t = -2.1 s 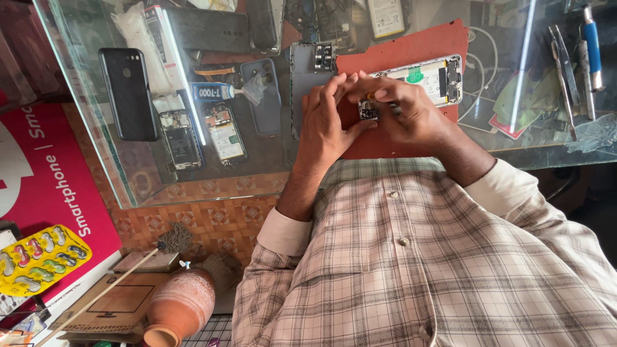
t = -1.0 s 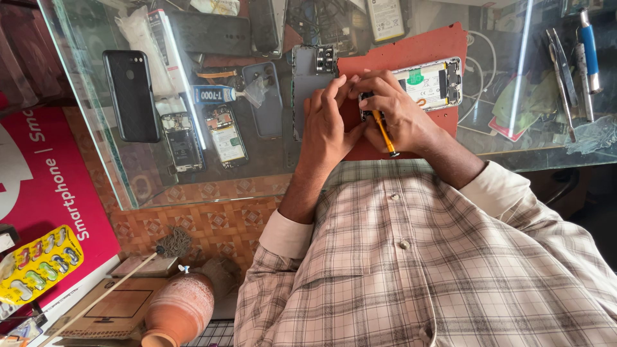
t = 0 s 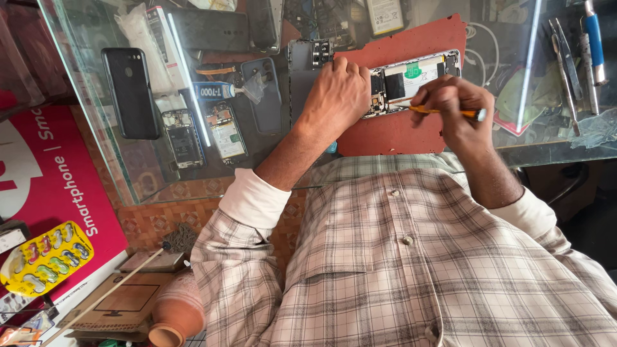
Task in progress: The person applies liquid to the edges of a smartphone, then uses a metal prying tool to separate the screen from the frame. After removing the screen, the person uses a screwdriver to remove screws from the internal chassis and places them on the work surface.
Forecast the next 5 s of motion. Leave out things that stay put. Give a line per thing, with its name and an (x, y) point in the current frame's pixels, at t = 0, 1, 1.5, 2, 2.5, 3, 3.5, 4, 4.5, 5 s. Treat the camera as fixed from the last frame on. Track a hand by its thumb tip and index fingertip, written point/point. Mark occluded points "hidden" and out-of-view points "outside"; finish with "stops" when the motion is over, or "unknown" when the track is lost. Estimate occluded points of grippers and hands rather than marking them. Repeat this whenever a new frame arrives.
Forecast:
orange precision screwdriver: (442, 111) (434, 86) (430, 89) (426, 91) (401, 93) (386, 97) (375, 112) (374, 100) stops
left hand: (357, 79)/(352, 81) (352, 96)/(355, 91) (346, 100)/(351, 92) (355, 107)/(357, 98) (357, 95)/(350, 94) (310, 110)/(305, 106) (315, 110)/(311, 105) (342, 114)/(341, 109) (325, 104)/(321, 91) (334, 98)/(327, 92)
right hand: (444, 90)/(431, 101) (413, 98)/(442, 67) (412, 100)/(440, 72) (408, 102)/(435, 67) (386, 105)/(420, 82) (376, 106)/(399, 87) (368, 113)/(376, 106) (363, 113)/(371, 100) (366, 109)/(371, 97) (364, 115)/(375, 103)

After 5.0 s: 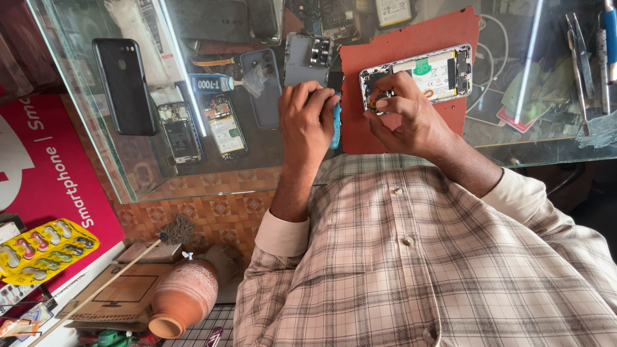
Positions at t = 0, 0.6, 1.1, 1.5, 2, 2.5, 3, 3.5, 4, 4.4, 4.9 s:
orange precision screwdriver: (378, 101) (381, 109) (376, 111) (375, 109) (380, 102) (381, 103) (375, 110) (379, 98) (413, 82) (422, 92) (411, 93)
left hand: (337, 96)/(330, 89) (315, 96)/(311, 85) (338, 99)/(337, 97) (334, 101)/(333, 96) (339, 100)/(335, 95) (326, 84)/(321, 83) (332, 83)/(329, 83) (293, 91)/(283, 72) (332, 102)/(325, 87) (362, 110)/(361, 107) (362, 98)/(358, 98)
right hand: (368, 113)/(381, 102) (379, 110)/(385, 104) (383, 116)/(380, 112) (366, 118)/(368, 110) (373, 111)/(381, 102) (372, 112)/(380, 102) (369, 113)/(378, 106) (366, 106)/(385, 85) (403, 92)/(435, 70) (412, 102)/(445, 76) (403, 105)/(430, 78)

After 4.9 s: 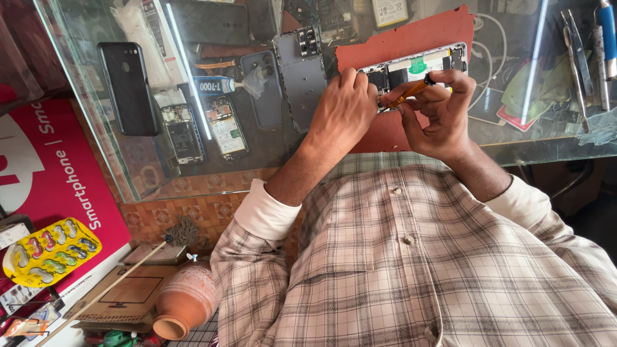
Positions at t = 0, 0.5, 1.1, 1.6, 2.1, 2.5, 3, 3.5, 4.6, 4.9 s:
orange precision screwdriver: (412, 92) (400, 100) (397, 105) (385, 117) (388, 110) (385, 102) (387, 112) (410, 94) (456, 81) (419, 94)
left hand: (364, 98)/(360, 98) (321, 98)/(313, 96) (299, 100)/(291, 94) (298, 104)/(297, 90) (373, 125)/(370, 117) (372, 124)/(373, 117) (372, 124)/(371, 116) (371, 115)/(367, 111) (384, 97)/(374, 103) (357, 107)/(365, 91)
right hand: (405, 104)/(430, 77) (392, 112)/(418, 87) (388, 115)/(409, 95) (376, 122)/(386, 114) (391, 112)/(389, 105) (386, 111)/(400, 94) (386, 113)/(395, 108) (404, 101)/(426, 85) (444, 93)/(483, 66) (406, 108)/(444, 79)

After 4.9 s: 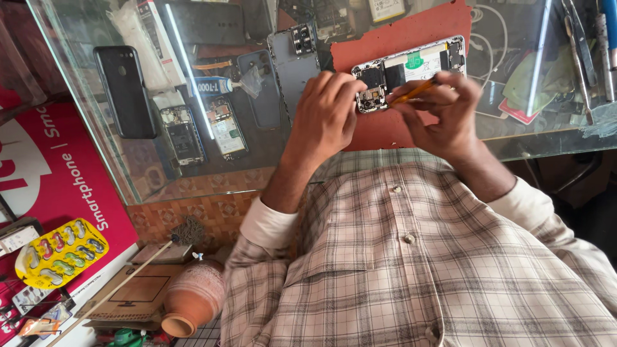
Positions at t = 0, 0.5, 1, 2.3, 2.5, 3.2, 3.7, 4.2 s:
orange precision screwdriver: (415, 92) (384, 94) (378, 98) (374, 99) (376, 124) (355, 147) (382, 50) (363, 67)
left hand: (352, 106)/(359, 90) (363, 115)/(345, 89) (363, 114)/(345, 90) (361, 111)/(336, 86) (359, 112)/(338, 84) (363, 109)/(342, 83) (365, 116)/(339, 79) (365, 117)/(340, 79)
right hand: (402, 106)/(438, 77) (375, 105)/(396, 81) (370, 111)/(386, 88) (359, 117)/(366, 102) (375, 128)/(361, 114) (374, 133)/(361, 126) (369, 68)/(402, 25) (361, 75)/(368, 55)

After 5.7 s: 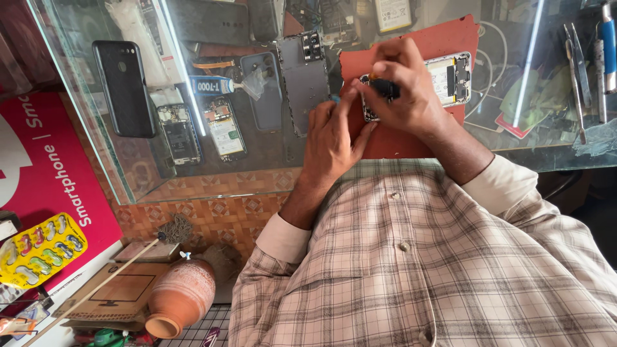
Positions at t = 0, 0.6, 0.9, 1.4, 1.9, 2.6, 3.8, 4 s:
orange precision screwdriver: (380, 83) (377, 75) (377, 73) (382, 68) (524, 55) (465, 110) (461, 97) (467, 95)
left hand: (373, 122)/(352, 87) (372, 119)/(357, 98) (372, 119)/(356, 98) (371, 119)/(355, 98) (397, 125)/(384, 65) (375, 129)/(371, 100) (407, 127)/(401, 108) (405, 121)/(402, 116)
right hand: (367, 81)/(376, 62) (374, 82)/(380, 64) (382, 79)/(378, 68) (366, 74)/(386, 48) (492, 59)/(592, 36) (449, 116)/(489, 107) (446, 105)/(501, 85) (448, 103)/(505, 85)

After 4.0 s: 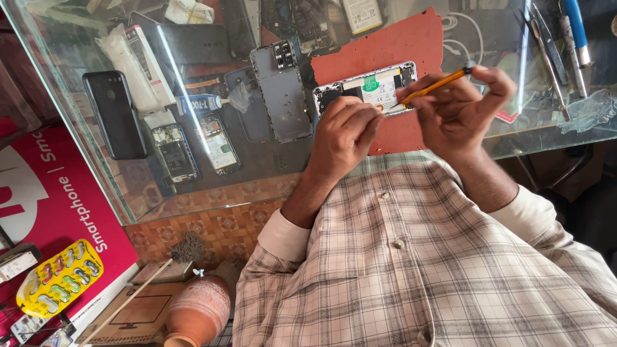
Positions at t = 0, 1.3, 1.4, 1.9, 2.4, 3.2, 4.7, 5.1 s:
orange precision screwdriver: (436, 85) (437, 84) (435, 93) (441, 80) (433, 87) (483, 79) (442, 105) (440, 100)
left hand: (381, 118)/(377, 113) (309, 110)/(299, 99) (326, 112)/(316, 101) (402, 129)/(406, 104) (405, 127)/(407, 105) (416, 87)/(411, 84) (332, 117)/(325, 106) (405, 129)/(410, 105)
right hand: (420, 95)/(469, 71) (419, 87)/(448, 72) (426, 91)/(444, 83) (420, 83)/(458, 68) (425, 94)/(448, 79) (465, 91)/(518, 66) (419, 109)/(456, 96) (423, 104)/(448, 91)

